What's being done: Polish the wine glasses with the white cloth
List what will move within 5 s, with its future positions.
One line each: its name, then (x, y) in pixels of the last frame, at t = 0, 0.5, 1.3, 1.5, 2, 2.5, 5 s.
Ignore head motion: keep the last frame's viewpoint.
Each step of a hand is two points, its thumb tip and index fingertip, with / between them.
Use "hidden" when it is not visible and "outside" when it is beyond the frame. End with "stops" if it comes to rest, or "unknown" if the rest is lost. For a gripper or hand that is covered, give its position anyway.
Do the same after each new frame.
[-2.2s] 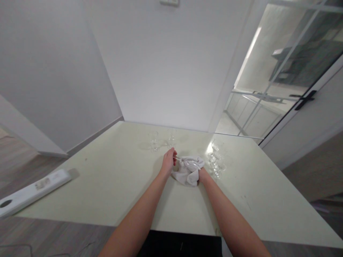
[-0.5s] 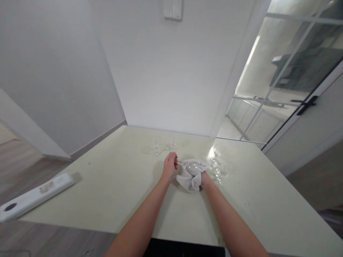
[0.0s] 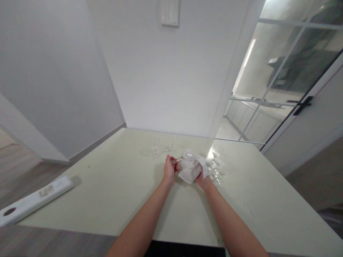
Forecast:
white cloth: (192, 168) (191, 174) (190, 183) (189, 181) (189, 182) (192, 169) (198, 165)
clear wine glass: (185, 160) (186, 163) (189, 168) (187, 164) (187, 164) (176, 154) (184, 161)
left hand: (171, 155)/(176, 161) (185, 160)/(184, 160) (189, 166)/(190, 159) (191, 168)/(189, 157) (192, 168)/(190, 157) (173, 152)/(172, 145) (187, 164)/(183, 151)

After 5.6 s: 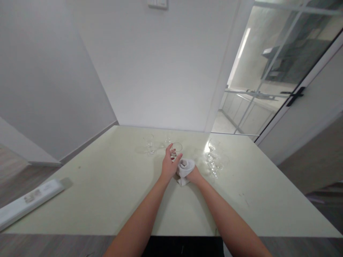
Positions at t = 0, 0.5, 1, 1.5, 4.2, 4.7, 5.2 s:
clear wine glass: (177, 152) (198, 146) (201, 146) (201, 147) (203, 149) stops
clear wine glass: (169, 137) (169, 137) (169, 137) (169, 137) (178, 165) stops
left hand: (181, 155)/(172, 145) (203, 147)/(194, 140) (206, 148)/(198, 139) (207, 149)/(199, 139) (174, 163)/(177, 165) (173, 158)/(173, 163) (169, 154)/(170, 162)
right hand: (178, 168)/(178, 169) (179, 170)/(176, 166) (180, 171)/(177, 167) (179, 170)/(176, 168) (181, 165)/(179, 164) (182, 164)/(181, 163) (177, 175)/(176, 160)

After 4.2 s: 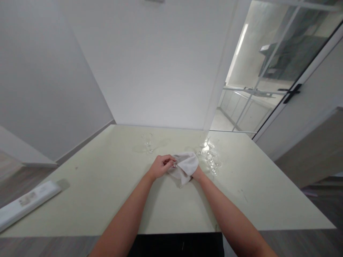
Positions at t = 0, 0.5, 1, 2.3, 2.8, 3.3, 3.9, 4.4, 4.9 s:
white cloth: (185, 167) (186, 166) (184, 167) (187, 165) (187, 165) (186, 165) (187, 165) (188, 162) (190, 161)
clear wine glass: (177, 163) (178, 163) (177, 165) (174, 153) (179, 159) (178, 159) (180, 160) (179, 151) (191, 156)
left hand: (173, 161)/(176, 163) (172, 156)/(172, 161) (168, 153)/(169, 160) (156, 147)/(158, 154) (165, 151)/(166, 158) (164, 149)/(165, 158) (167, 150)/(168, 158) (160, 148)/(162, 154) (179, 157)/(180, 159)
right hand: (180, 163)/(178, 162) (182, 162)/(180, 161) (176, 173)/(175, 158) (185, 159)/(185, 155) unknown

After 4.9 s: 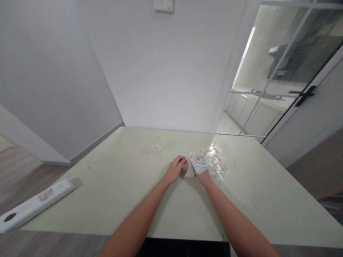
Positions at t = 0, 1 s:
white cloth: (196, 165) (187, 180)
clear wine glass: (197, 159) (184, 163)
left hand: (186, 160)/(187, 162) (186, 165)/(186, 155)
right hand: (191, 159)/(190, 161) (180, 175)/(177, 173)

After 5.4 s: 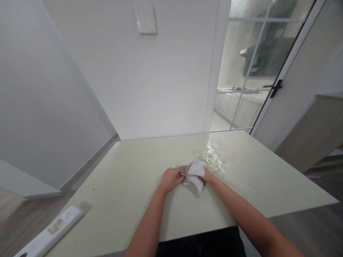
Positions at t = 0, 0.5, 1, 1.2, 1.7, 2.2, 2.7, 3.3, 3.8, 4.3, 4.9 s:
left hand: (184, 176)/(187, 168) (181, 166)/(182, 170) (182, 168)/(181, 164) (177, 165)/(179, 168) (180, 166)/(180, 167) (176, 164)/(177, 166) (175, 165)/(176, 169) stops
right hand: (192, 172)/(190, 166) (192, 169)/(191, 166) (195, 163)/(192, 162) (192, 171)/(191, 165) (194, 165)/(192, 163) (191, 176)/(190, 167) (191, 171)/(189, 167) (187, 177)/(186, 167) (195, 162)/(191, 163) (189, 176)/(188, 172) (189, 173)/(188, 170)

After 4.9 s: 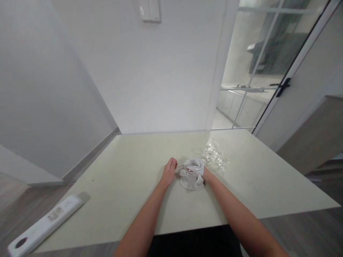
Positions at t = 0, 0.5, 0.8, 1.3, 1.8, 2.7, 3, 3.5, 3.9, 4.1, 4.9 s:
clear wine glass: (188, 169) (186, 168) (188, 168) (187, 168) (187, 169) (185, 166) (186, 169) (188, 170) (188, 170) (189, 170) (182, 157)
right hand: (188, 170)/(187, 167) (189, 168)/(187, 168) (187, 171)/(187, 168) (187, 174)/(186, 169) (186, 170)/(186, 167) (193, 164)/(189, 165) (189, 173)/(186, 171) (189, 171)/(188, 168) (188, 174)/(187, 170) (189, 173)/(187, 169) (194, 165)/(190, 164)

